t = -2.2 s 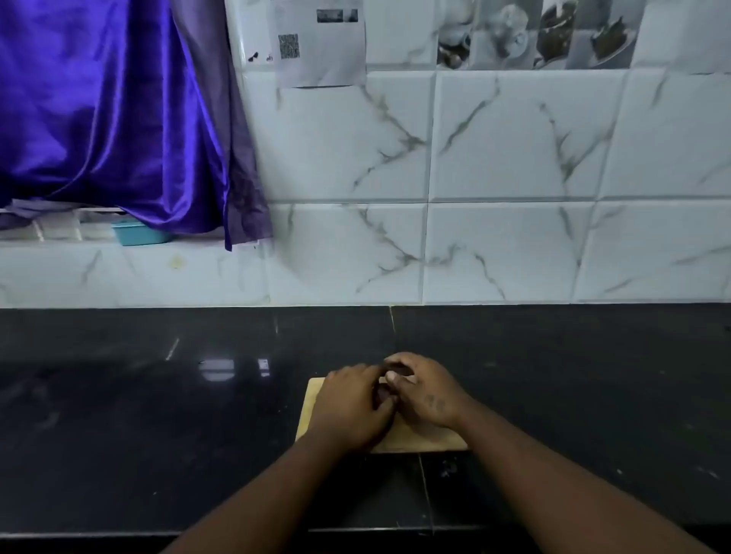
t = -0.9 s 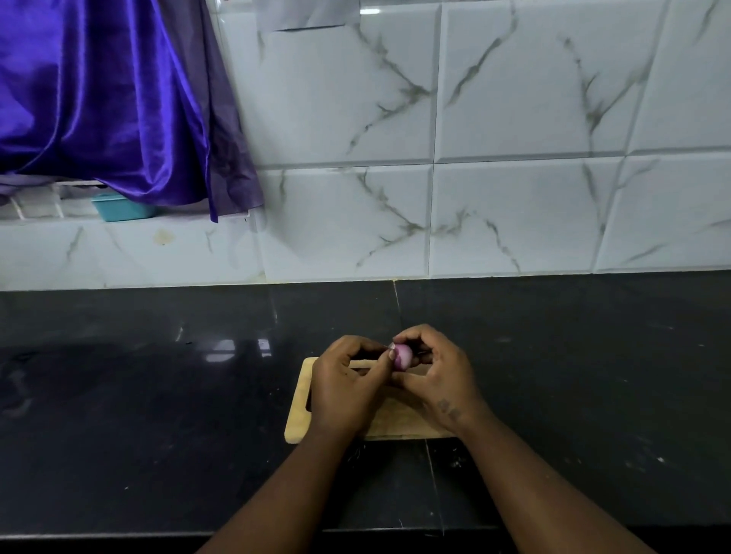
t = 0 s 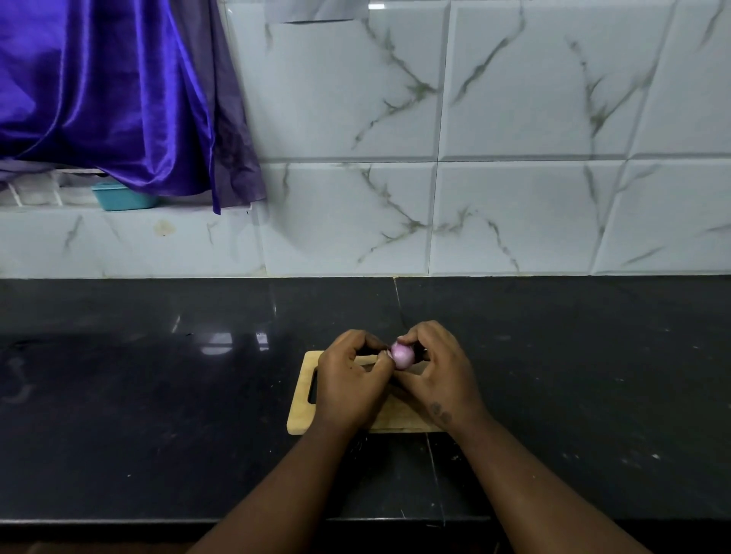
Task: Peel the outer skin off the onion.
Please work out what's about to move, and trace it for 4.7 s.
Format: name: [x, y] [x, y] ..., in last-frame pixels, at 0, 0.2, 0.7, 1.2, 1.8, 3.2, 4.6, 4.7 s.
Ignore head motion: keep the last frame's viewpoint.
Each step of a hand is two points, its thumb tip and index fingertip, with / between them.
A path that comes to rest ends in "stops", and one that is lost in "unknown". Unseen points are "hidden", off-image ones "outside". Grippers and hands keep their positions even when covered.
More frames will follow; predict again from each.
small red onion: [402, 355] [403, 353] [399, 347] [410, 336] [414, 348] [405, 351] stops
left hand: [385, 355]/[387, 358] [384, 354]/[392, 335] [382, 349]/[386, 341] [373, 348]/[377, 353] [401, 347]/[394, 362] [387, 350]/[391, 337] [385, 362]/[380, 373] [385, 354]/[385, 350]
right hand: [386, 362]/[402, 350] [388, 365]/[402, 348] [388, 365]/[394, 329] [405, 344]/[411, 316] [393, 362]/[412, 340] [398, 364]/[408, 346] [396, 360]/[403, 333] [397, 358]/[401, 329]

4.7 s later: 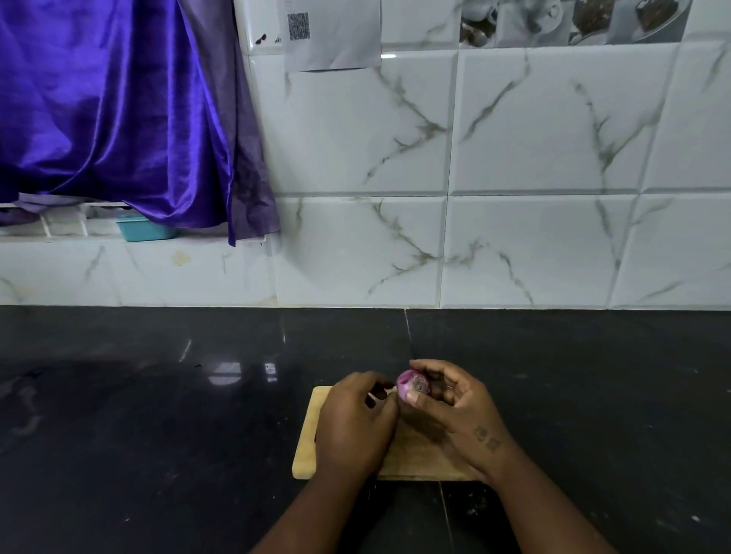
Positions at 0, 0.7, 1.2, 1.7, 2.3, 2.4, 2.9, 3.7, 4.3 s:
small red onion: [412, 386] [412, 392] [415, 388] [414, 394] [410, 385] [412, 381] [409, 375] [412, 366] [411, 372]
left hand: [395, 393]/[396, 389] [394, 391]/[397, 377] [367, 384]/[371, 389] [376, 409]/[380, 419] [389, 390]/[394, 375] [389, 389]/[395, 372] [391, 369]/[392, 366] [361, 380]/[368, 390] [379, 376]/[391, 373]
right hand: [407, 398]/[412, 367] [412, 400]/[416, 385] [415, 393]/[420, 374] [415, 386]/[420, 372] [405, 396]/[407, 372] [407, 393]/[408, 366] [405, 383]/[407, 357] [419, 375]/[418, 349] [406, 381]/[407, 351]

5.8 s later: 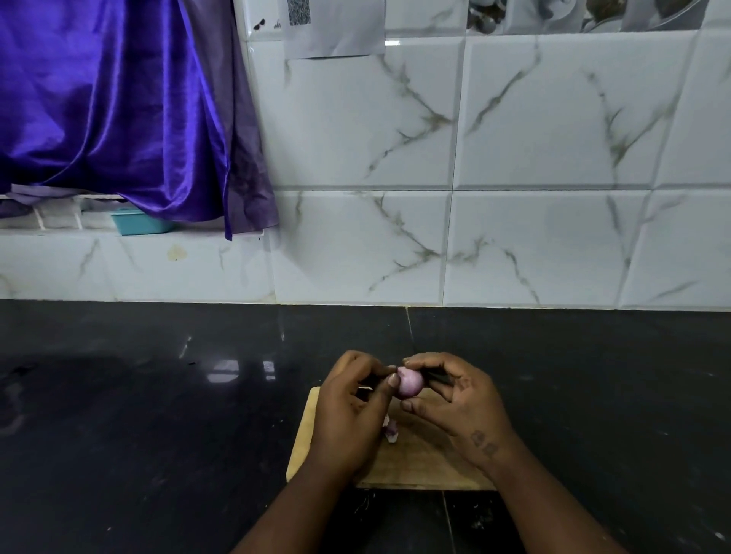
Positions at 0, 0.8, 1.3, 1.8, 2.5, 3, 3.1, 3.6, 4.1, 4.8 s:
small red onion: [408, 383] [410, 385] [409, 382] [407, 381] [411, 381] [410, 381] [413, 380] [414, 388] [432, 362] [420, 371]
left hand: [393, 380]/[393, 385] [392, 381]/[396, 383] [390, 378]/[395, 380] [387, 375]/[400, 365] [393, 380]/[398, 371] [389, 376]/[392, 372] [388, 376]/[395, 360] [391, 384]/[397, 385] [389, 382]/[394, 384] [389, 388]/[398, 377]
right hand: [406, 405]/[409, 369] [413, 399]/[407, 374] [411, 404]/[410, 372] [410, 403]/[413, 363] [413, 404]/[415, 362] [415, 394]/[414, 358] [417, 390]/[415, 356] [421, 397]/[414, 360] [444, 363]/[431, 347] [434, 372]/[423, 360]

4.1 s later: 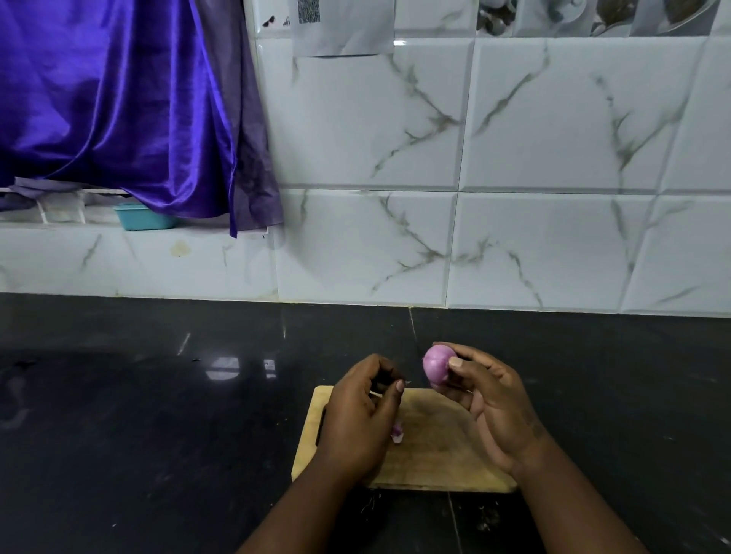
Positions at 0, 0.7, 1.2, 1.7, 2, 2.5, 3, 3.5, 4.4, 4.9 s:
small red onion: [439, 363] [427, 372] [422, 377] [421, 378] [424, 379] [421, 382] [431, 367] [423, 382] [424, 375] [431, 371]
left hand: [395, 382]/[400, 384] [396, 388]/[405, 377] [403, 389]/[405, 358] [390, 375]/[397, 366] [400, 381]/[406, 358] [402, 384]/[407, 372] [404, 378]/[389, 407] [420, 400]/[417, 359] [410, 389]/[410, 351] [359, 364]/[371, 363]
right hand: [451, 364]/[438, 348] [441, 373]/[429, 361] [436, 371]/[421, 356] [433, 372]/[412, 365] [442, 374]/[411, 367] [436, 377]/[409, 371] [448, 358]/[428, 362] [431, 367]/[417, 369] [438, 361]/[418, 371] [432, 370]/[420, 367]

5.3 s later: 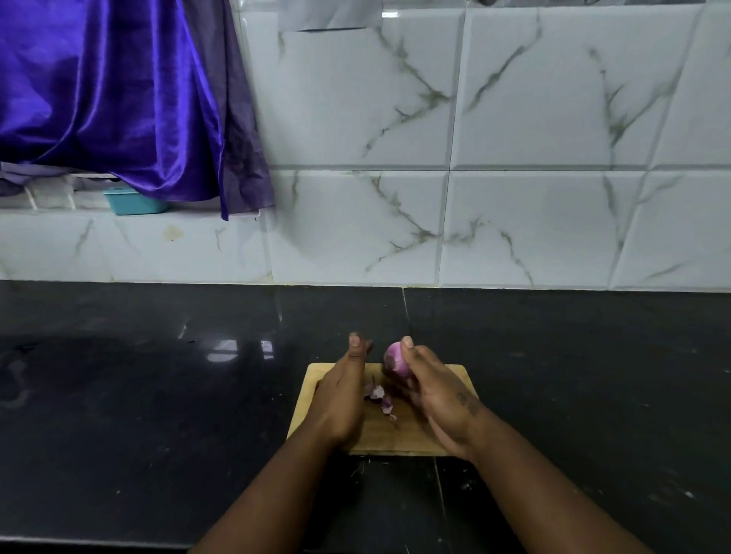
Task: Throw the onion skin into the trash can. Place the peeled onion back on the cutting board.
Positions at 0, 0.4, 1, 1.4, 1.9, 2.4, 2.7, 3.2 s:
small red onion: [397, 360] [448, 351] [412, 378] [356, 443] outside outside outside outside
onion skin scraps: [380, 396] [347, 423] [285, 471] [233, 512] outside hidden hidden hidden
left hand: [353, 328]/[377, 337] [417, 414]/[399, 366] [386, 412]/[412, 404] [290, 460]/[295, 435] outside outside outside outside
right hand: [404, 341]/[386, 363] [463, 331]/[434, 341] [420, 355]/[398, 371] [382, 427]/[314, 428] outside outside outside outside

